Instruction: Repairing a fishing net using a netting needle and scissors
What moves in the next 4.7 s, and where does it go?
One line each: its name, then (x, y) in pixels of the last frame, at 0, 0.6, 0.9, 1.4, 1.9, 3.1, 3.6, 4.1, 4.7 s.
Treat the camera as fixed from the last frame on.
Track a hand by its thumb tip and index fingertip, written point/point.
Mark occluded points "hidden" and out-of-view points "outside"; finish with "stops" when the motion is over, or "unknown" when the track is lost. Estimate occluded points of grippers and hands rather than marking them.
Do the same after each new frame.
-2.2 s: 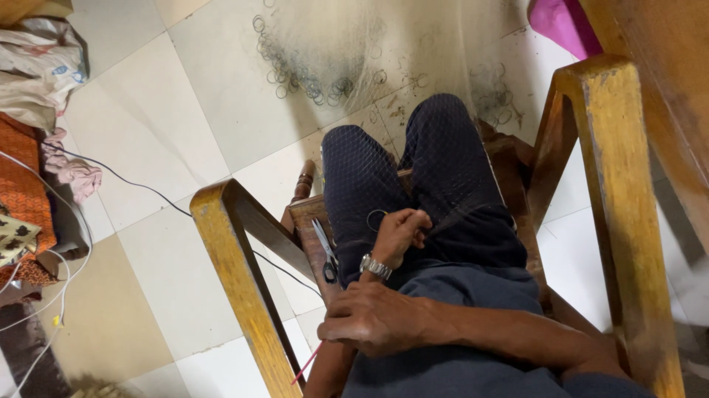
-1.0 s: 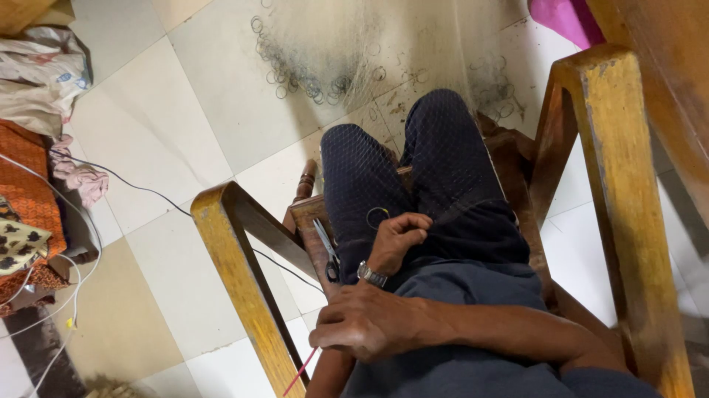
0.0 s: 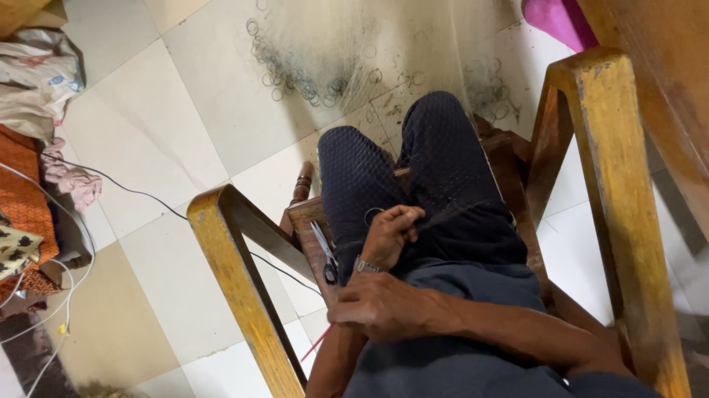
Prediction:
pink netting needle: (326, 334) (313, 352) (309, 351) (308, 340) (311, 342) (310, 346) (313, 339) (465, 196) (447, 229)
left hand: (415, 214)/(421, 215) (424, 229)/(415, 223) (425, 226)/(416, 222) (424, 223)/(410, 221) (429, 215)/(431, 217) (428, 225)/(419, 221) (427, 223)/(421, 221) (427, 227)/(418, 218) (417, 222)/(407, 215)
right hand: (341, 312)/(343, 320) (321, 338)/(318, 340) (317, 338)/(318, 339) (315, 325)/(317, 328) (319, 328)/(320, 330) (317, 333)/(317, 334) (320, 325)/(319, 331) (469, 201)/(467, 195) (459, 232)/(449, 226)

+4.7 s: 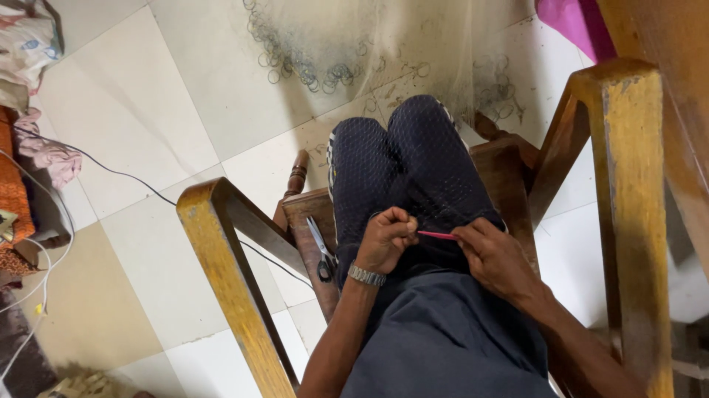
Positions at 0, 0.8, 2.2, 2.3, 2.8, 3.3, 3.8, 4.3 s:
pink netting needle: (448, 237) (439, 229) (406, 199) (407, 202) (441, 209) (463, 193) (460, 190) (435, 206)
left hand: (417, 227)/(406, 219) (417, 227)/(407, 221) (426, 231)/(421, 222) (425, 230)/(420, 222) (426, 230)/(421, 224) stops
right hand: (460, 241)/(449, 233) (452, 238)/(445, 229) (400, 191)/(400, 197) (398, 192)/(397, 199) (433, 216)/(418, 218) (441, 207)/(438, 209) (444, 208)/(439, 208) (432, 226)/(430, 234)

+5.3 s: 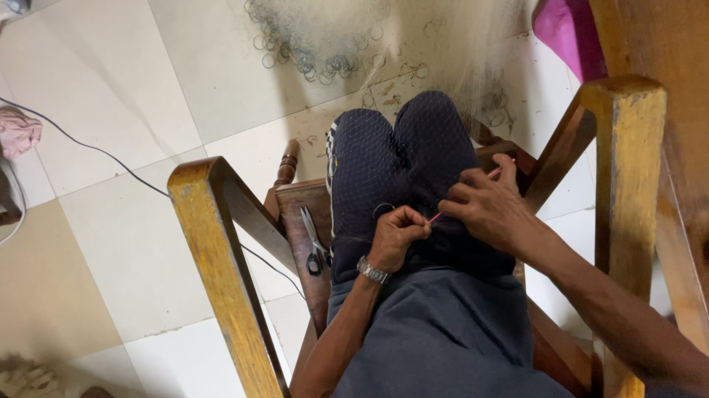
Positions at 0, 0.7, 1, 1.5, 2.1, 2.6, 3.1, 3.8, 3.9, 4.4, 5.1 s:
pink netting needle: (471, 191) (473, 198) (473, 196) (473, 195) (463, 192) (447, 217) (413, 247) (472, 187) (471, 188) (468, 189) (463, 190)
right hand: (456, 203)/(453, 204) (454, 205)/(449, 210) (452, 207)/(449, 210) (453, 209)/(448, 211) (442, 211)/(445, 214) (438, 236)/(430, 234) (406, 250)/(399, 252) (463, 196)/(451, 198) (462, 199)/(450, 199) (456, 199)/(448, 201) (447, 205)/(445, 210)

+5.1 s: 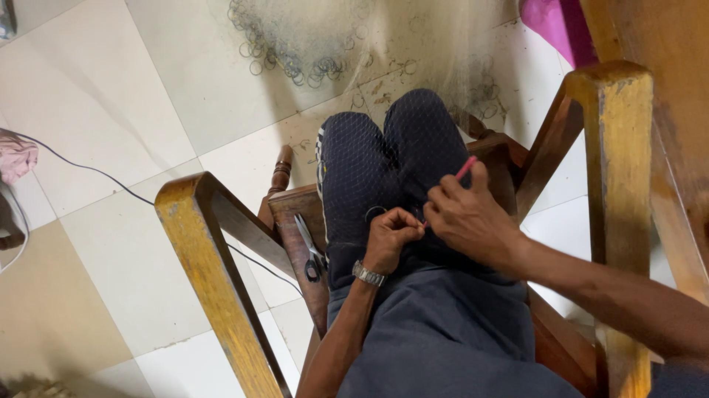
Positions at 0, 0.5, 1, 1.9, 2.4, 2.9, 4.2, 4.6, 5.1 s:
pink netting needle: (451, 189) (432, 222) (401, 284) hidden hidden outside hidden hidden outside
left hand: (421, 232)/(414, 224) (418, 230)/(412, 222) (419, 230)/(409, 227) (413, 239)/(402, 234) (416, 242)/(404, 237) (411, 222)/(408, 222) (415, 232)/(419, 238) (411, 232)/(411, 240) (408, 229)/(402, 239)
right hand: (436, 205)/(435, 210) (429, 236)/(429, 230) (397, 294)/(389, 297) outside outside outside outside outside outside

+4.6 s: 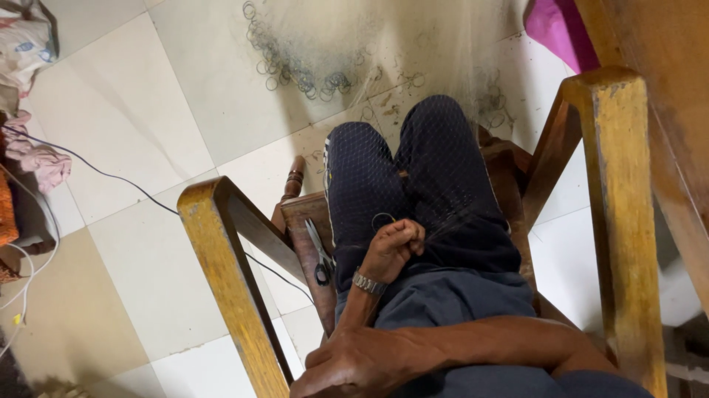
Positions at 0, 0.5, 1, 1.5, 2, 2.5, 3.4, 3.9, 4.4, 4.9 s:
pink netting needle: hidden (300, 389) (332, 390) (433, 251) (464, 208) (414, 370) (436, 214) (431, 220) (348, 386) (384, 252)
left hand: (414, 231)/(414, 240) (411, 228)/(405, 238) (422, 231)/(412, 224) (428, 229)/(419, 220) (426, 224)/(420, 215) (433, 238)/(420, 226) (424, 223)/(423, 216) (424, 221)/(425, 216) (429, 219)/(429, 214) (399, 204)/(402, 193)
right hand: (313, 393)/outside (313, 391)/(297, 383) (341, 383)/(326, 380) (462, 246)/(441, 238) (483, 203)/(466, 204) (425, 368)/(410, 371) (449, 204)/(442, 206) (411, 243)/(410, 237) (361, 362)/(346, 370) (400, 260)/(370, 245)

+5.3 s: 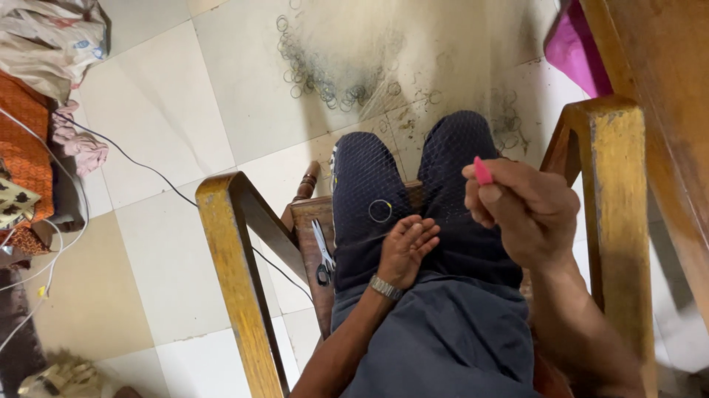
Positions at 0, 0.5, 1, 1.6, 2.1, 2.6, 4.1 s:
pink netting needle: (483, 172) (471, 180) (483, 187) (455, 244) (458, 247) (443, 240) (265, 283)
left hand: (420, 226)/(419, 219) (423, 239)/(421, 236) (423, 239)/(423, 236) (426, 237)/(423, 235) (425, 239)/(422, 236) (423, 238)/(421, 234) (419, 251)/(426, 247)
right hand: (487, 185)/(470, 169) (475, 187)/(463, 173) (498, 202)/(491, 193) (468, 249)/(463, 245) (469, 253)/(464, 251) (452, 247)/(446, 236) (291, 269)/(281, 276)

